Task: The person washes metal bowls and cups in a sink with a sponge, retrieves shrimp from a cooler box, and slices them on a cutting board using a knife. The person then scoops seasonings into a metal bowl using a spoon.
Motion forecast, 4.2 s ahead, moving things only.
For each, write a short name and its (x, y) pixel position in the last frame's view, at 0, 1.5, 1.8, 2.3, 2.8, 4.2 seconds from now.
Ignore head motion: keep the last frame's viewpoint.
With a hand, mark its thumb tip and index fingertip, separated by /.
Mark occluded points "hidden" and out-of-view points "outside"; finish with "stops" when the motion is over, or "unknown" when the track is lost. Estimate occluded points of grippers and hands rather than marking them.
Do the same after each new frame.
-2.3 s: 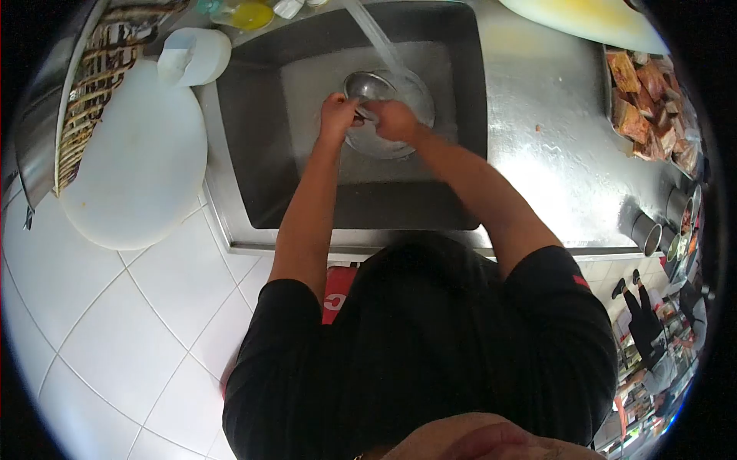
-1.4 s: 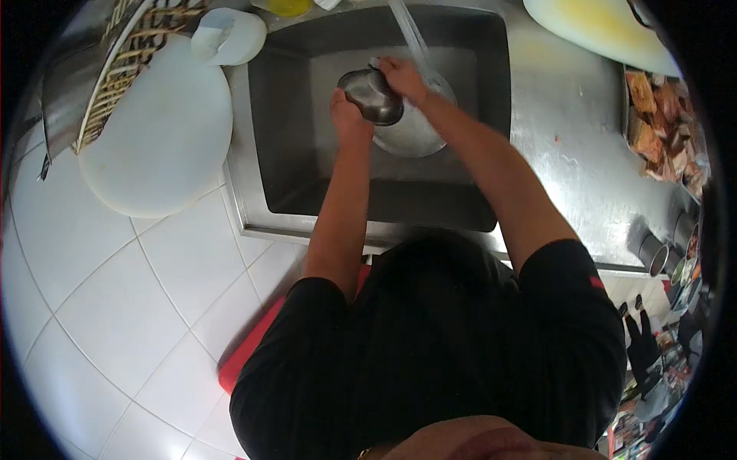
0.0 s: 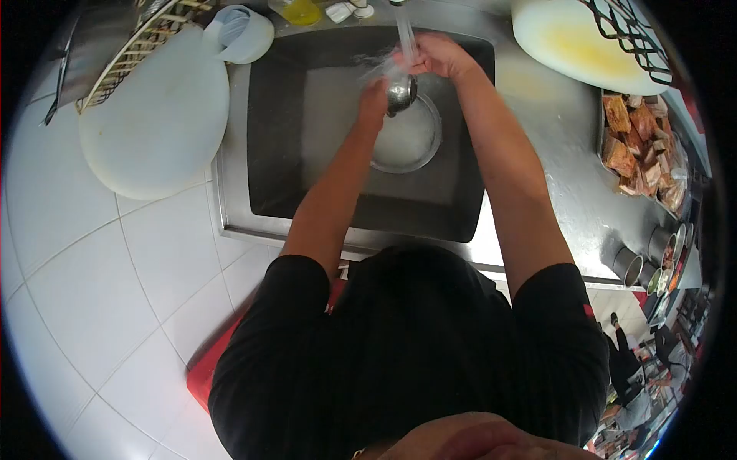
small steel bowl: (398, 92) (373, 82) outside hidden hidden hidden
left hand: (383, 79)/(387, 79) (329, 137)/(335, 139) (331, 147)/(336, 148) (331, 162)/(335, 160) unknown
right hand: (407, 42)/(400, 49) (406, 90)/(369, 66) unknown

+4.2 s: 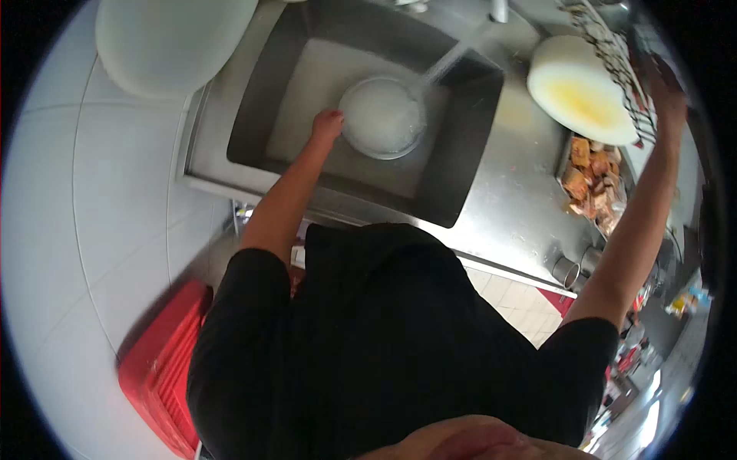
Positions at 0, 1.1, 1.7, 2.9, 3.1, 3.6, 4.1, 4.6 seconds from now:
large steel mixing bowl: (382, 117) (374, 116) (354, 93) (419, 101) (416, 98) (432, 102) (429, 98) (401, 82)
left hand: (342, 113)/(344, 119) (359, 104)/(357, 100) (348, 76)/(346, 77) (371, 105)/(366, 102) (376, 82)/(372, 78) (479, 52)/(475, 48) (431, 61)/(427, 49) (397, 67)/(398, 64)

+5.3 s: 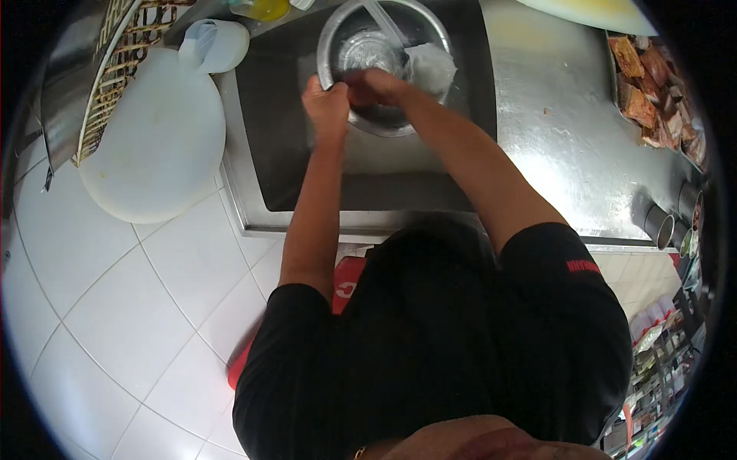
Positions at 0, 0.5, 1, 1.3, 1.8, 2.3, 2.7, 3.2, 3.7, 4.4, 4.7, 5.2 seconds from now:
large steel mixing bowl: (385, 66) (369, 101) (382, 75) (373, 77) (385, 72) (410, 86) (392, 64) (420, 105) (430, 135) (432, 115) (452, 119) (570, 137)
left hand: (341, 84)/(340, 78) (323, 87)/(317, 88) (337, 74)/(344, 84) (323, 75)/(333, 79) (344, 57)/(351, 59) (384, 10)/(382, 7) (334, 13)/(332, 7) (305, 0)/outside (317, 7)/(301, 1) (306, 30)/(291, 20) (314, 109)/(301, 103) (440, 188)/(433, 178)
right hand: (358, 70)/(352, 72) (390, 119)/(389, 110) (363, 32)/(365, 30) (358, 22)/(352, 25) (398, 115)/(411, 75) (439, 98)/(442, 82) (431, 86)/(433, 77) (476, 128)/(450, 93) (478, 140)/(464, 110) (476, 123)/(468, 91) (489, 123)/(487, 90) (582, 169)/(581, 152)

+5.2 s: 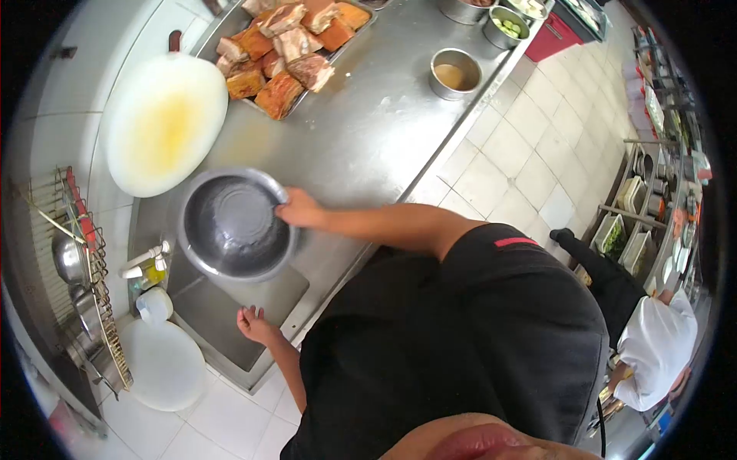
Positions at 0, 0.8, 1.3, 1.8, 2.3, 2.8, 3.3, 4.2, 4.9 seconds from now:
large steel mixing bowl: (237, 224) (523, 202) (576, 197) (605, 181) (614, 200) (634, 177) (647, 153) (650, 150) hidden
left hand: (245, 311)/(242, 309) (335, 193)/(333, 186) (483, 160)/(481, 151) (502, 129)/(500, 126) (555, 76)/(551, 75) (594, 75)/(590, 72) (603, 71)/(600, 69) (645, 88)/(643, 86) (647, 95)/(645, 94)
right hand: (278, 211)/(273, 201) (530, 247)/(525, 243) (572, 226)/(568, 225) (602, 203)/(598, 202) (611, 212)/(607, 213) (633, 185)/(628, 186) (646, 160)/(642, 161) (648, 151)/(645, 151) (648, 159)/(646, 159)

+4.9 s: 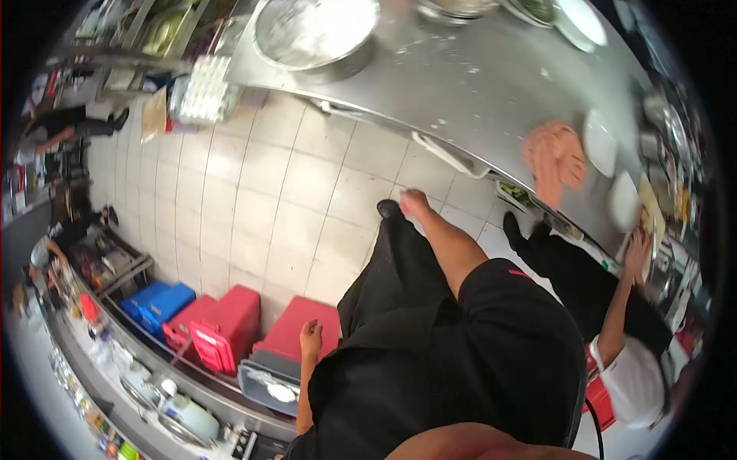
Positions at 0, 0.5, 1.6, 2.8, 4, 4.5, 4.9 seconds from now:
left hand: (319, 324)/(317, 319) (322, 296)/(320, 290) (533, 335)/(533, 329) (622, 312)/(622, 308) (664, 265)/(662, 262) (659, 294)/(658, 293) (651, 334)/(650, 333)
right hand: (400, 193)/(402, 197) (471, 318)/(471, 318) (552, 387)/(555, 382) (627, 375)/(626, 375) (642, 354)/(635, 359) (642, 353)/(640, 361) (641, 361)/(637, 363)

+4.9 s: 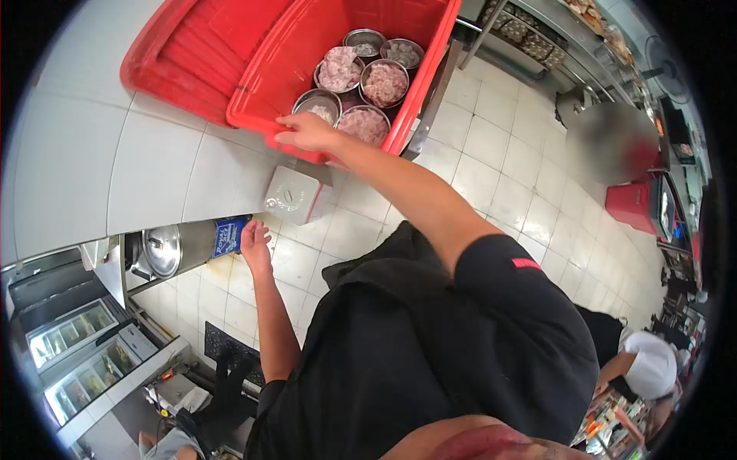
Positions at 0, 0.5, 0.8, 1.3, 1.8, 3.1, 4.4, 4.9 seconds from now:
steel bowl of shrimp: (402, 54) (402, 54) (402, 54) (402, 54) (398, 43) (568, 42) (587, 197) (601, 140)
steel cup of brown sauce: hidden hidden hidden hidden hidden hidden (608, 57) (591, 27)
left hand: (260, 225)/(257, 220) (345, 73)/(339, 71) (370, 50)/(365, 50) (384, 48)/(377, 50) (380, 44)/(376, 46) (550, 30)/(548, 28) (606, 51)/(604, 49) (586, 21)/(585, 20)
right hand: (284, 141)/(285, 125) (542, 184)/(540, 182) (532, 191)/(530, 190) (550, 185)/(550, 188) (540, 143)/(538, 145) (598, 101)/(590, 102) (578, 191)/(572, 190) (604, 145)/(600, 146)

